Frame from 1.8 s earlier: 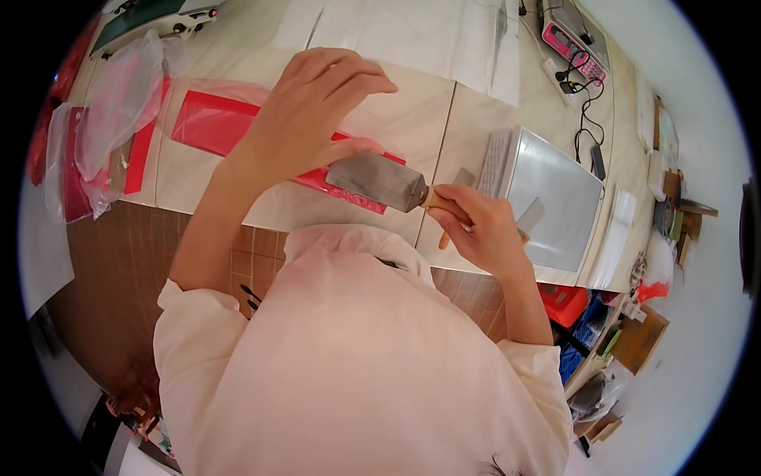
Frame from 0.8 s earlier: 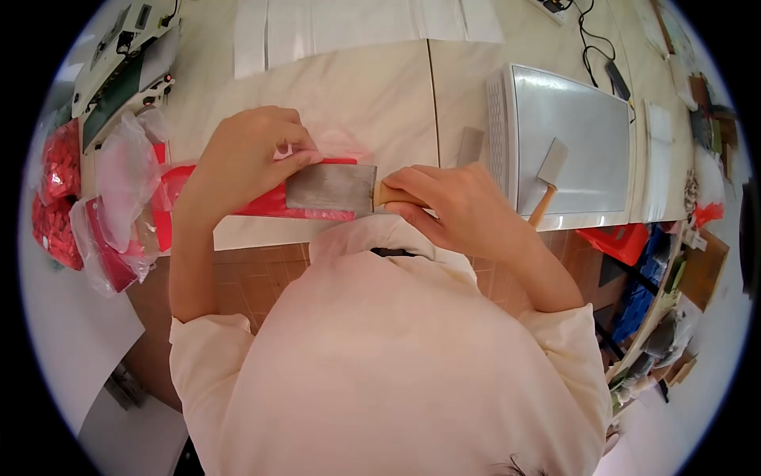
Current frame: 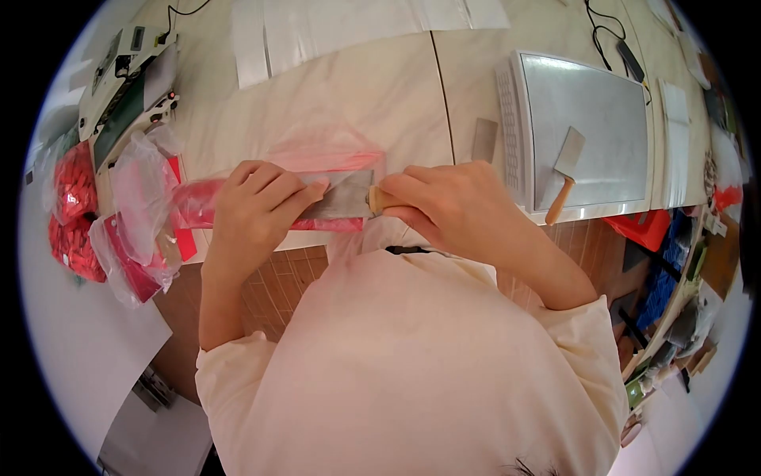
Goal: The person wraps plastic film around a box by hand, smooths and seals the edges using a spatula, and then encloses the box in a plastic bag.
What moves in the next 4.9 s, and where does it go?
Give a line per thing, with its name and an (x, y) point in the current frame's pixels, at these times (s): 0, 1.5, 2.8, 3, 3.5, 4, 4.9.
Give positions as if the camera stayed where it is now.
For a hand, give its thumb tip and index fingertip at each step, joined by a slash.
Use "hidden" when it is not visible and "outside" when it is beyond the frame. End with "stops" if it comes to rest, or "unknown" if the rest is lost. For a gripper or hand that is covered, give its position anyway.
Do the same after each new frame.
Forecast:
red gift box in clear plastic film: (274, 202) (197, 291) (206, 254) (220, 251) (256, 237) (237, 245) (233, 242)
wide metal spatula with wooden handle: (354, 196) (560, 184) (560, 184) (560, 184) (577, 173) (543, 154) (378, 273)
left hand: (302, 199)/(317, 187) (169, 237)/(170, 203) (298, 264)/(311, 242) (253, 317)/(262, 305) (295, 294)/(286, 287) (281, 283)/(260, 240) (284, 243)/(252, 212)
right hand: (393, 211)/(397, 200) (386, 225)/(402, 204) (250, 172)/(254, 179) (371, 127)/(363, 120) (562, 183)/(567, 193) (543, 190)/(552, 185) (417, 304)/(423, 295)

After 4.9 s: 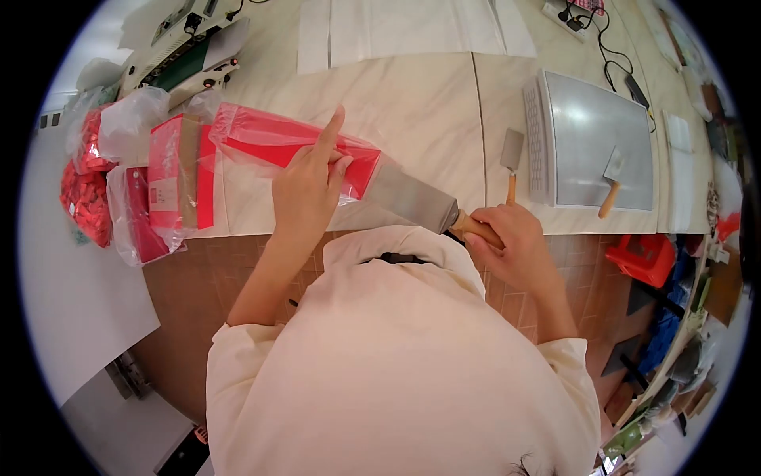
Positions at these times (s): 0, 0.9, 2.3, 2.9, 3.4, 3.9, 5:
red gift box in clear plastic film: (297, 149) (289, 145) (272, 153) (271, 156) (265, 154) (272, 150) (277, 145)
wide metal spatula with wooden handle: (430, 207) (387, 185) (393, 157) (359, 178) (357, 185) (362, 188) (345, 197)
left hand: (350, 156)/(341, 106) (307, 147)/(305, 138) (301, 182)/(302, 174) (317, 223)/(309, 192) (302, 192)/(293, 186) (321, 169)/(307, 163) (330, 155)/(320, 147)
right hand: (468, 235)/(477, 220) (419, 214)/(427, 204) (420, 185)/(423, 171) (386, 206)/(385, 187) (379, 206)/(374, 186) (386, 214)/(382, 196) (370, 225)/(370, 208)

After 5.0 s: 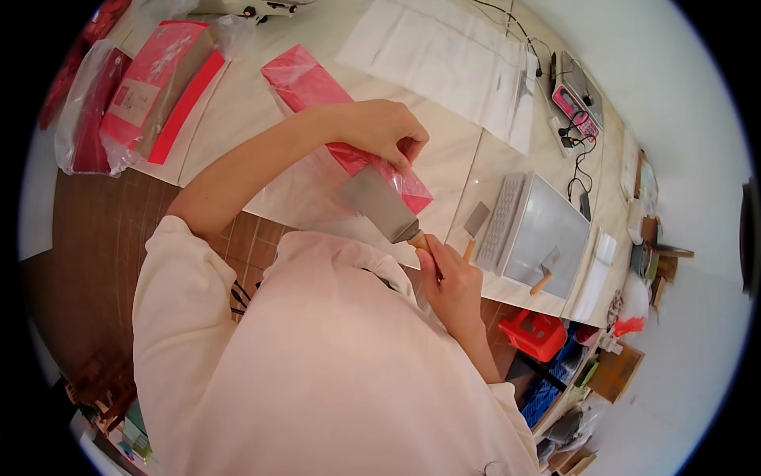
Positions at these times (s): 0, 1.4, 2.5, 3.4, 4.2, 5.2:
red gift box in clear plastic film: (347, 131) (322, 130) (330, 134) (328, 133) (322, 138) (332, 133)
wide metal spatula with wooden handle: (392, 217) (372, 201) (360, 162) (399, 202) (304, 80) (374, 123)
left hand: (402, 174)/(396, 161) (279, 92)/(271, 86) (287, 69)/(274, 71) (286, 78)/(276, 74) (258, 58)/(307, 59) (253, 53)/(297, 53)
right hand: (417, 253)/(424, 239) (406, 230)/(405, 214) (389, 192)/(393, 178) (434, 230)/(440, 212) (325, 94)/(333, 83) (408, 150)/(413, 150)

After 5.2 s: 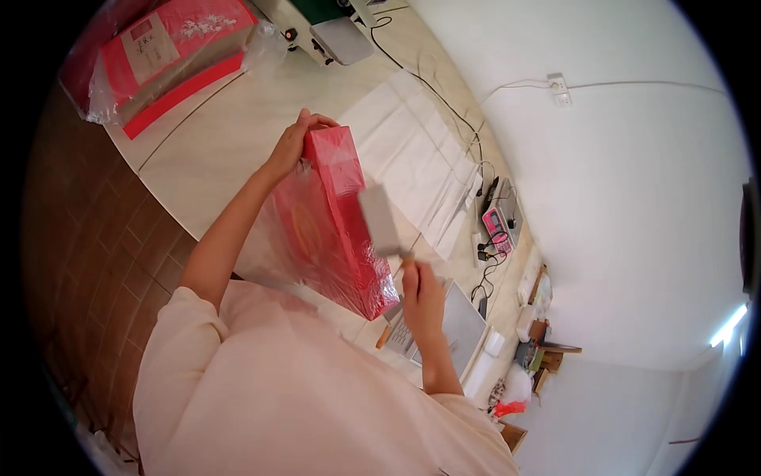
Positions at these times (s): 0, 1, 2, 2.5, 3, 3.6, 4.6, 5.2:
red gift box in clear plastic film: (338, 220) (342, 231) (328, 230) (366, 244) (363, 236) (319, 218) (459, 248) (417, 247)
wide metal spatula with wooden handle: (385, 233) (359, 173) (322, 130) (469, 284) (433, 341) hidden hidden (441, 337)
left hand: (306, 105)/(335, 126) (310, 104)/(325, 95) (298, 101)/(319, 95) (353, 228)/(372, 204) (340, 326)/(361, 318) (272, 272)/(278, 271) (416, 176)/(410, 168) (380, 168)/(381, 127)
right hand: (409, 267)/(406, 265) (380, 191)/(387, 196) (337, 143)/(347, 150) (467, 292)/(454, 297) (427, 342)/(435, 344) (312, 138)/(343, 104) (495, 296)/(498, 284) (456, 289)/(486, 265)

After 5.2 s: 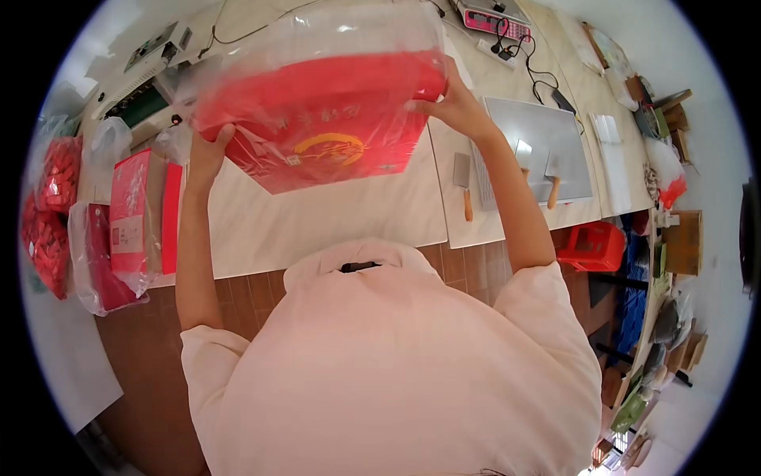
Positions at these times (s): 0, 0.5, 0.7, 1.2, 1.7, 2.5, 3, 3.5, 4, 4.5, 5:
red gift box in clear plastic film: (323, 119) (315, 146) (316, 139) (321, 138) (314, 135) (321, 107) (328, 106) (331, 151) (323, 140) (287, 97) (295, 139)
left hand: (232, 120)/(215, 101) (233, 115)/(220, 86) (205, 103)/(200, 88) (258, 129)/(263, 89) (235, 167)/(230, 145) (207, 110)/(221, 51) (204, 112)/(211, 71) (180, 120)/(189, 116) (174, 106)/(174, 106) (206, 93)/(210, 60) (196, 89)/(190, 81)
right hand: (402, 107)/(423, 54) (388, 112)/(399, 77) (416, 84)/(418, 77) (400, 92)/(407, 68) (406, 142)/(415, 140) (463, 90)/(464, 86) (398, 117)/(377, 103) (410, 122)/(383, 110) (460, 65)/(430, 63) (334, 96)/(313, 65) (427, 38)/(439, 40)

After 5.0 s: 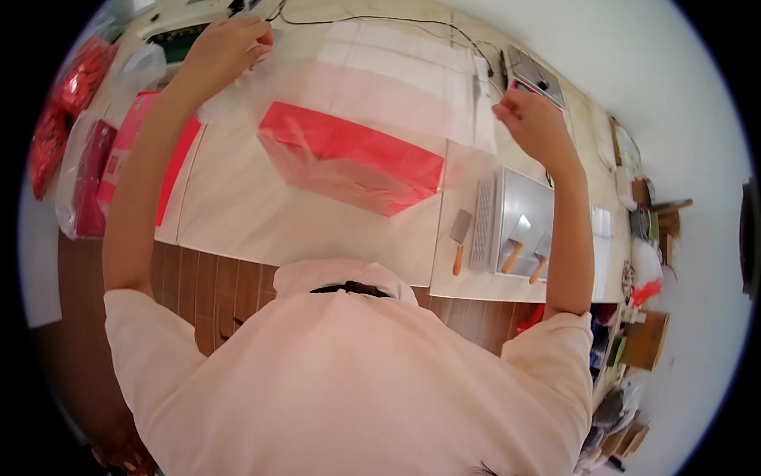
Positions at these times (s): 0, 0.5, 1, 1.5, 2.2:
red gift box in clear plastic film: (351, 155) (402, 164) (403, 158) (411, 148) (393, 142)
left hand: (267, 59)/(264, 48) (420, 177)/(421, 144) (442, 114)/(398, 136) (420, 157)/(412, 130) (385, 133)/(392, 104)
right hand: (496, 111)/(503, 115) (483, 197)/(486, 179) (413, 206)/(439, 167) (415, 189)/(416, 175) (416, 165)/(425, 144)

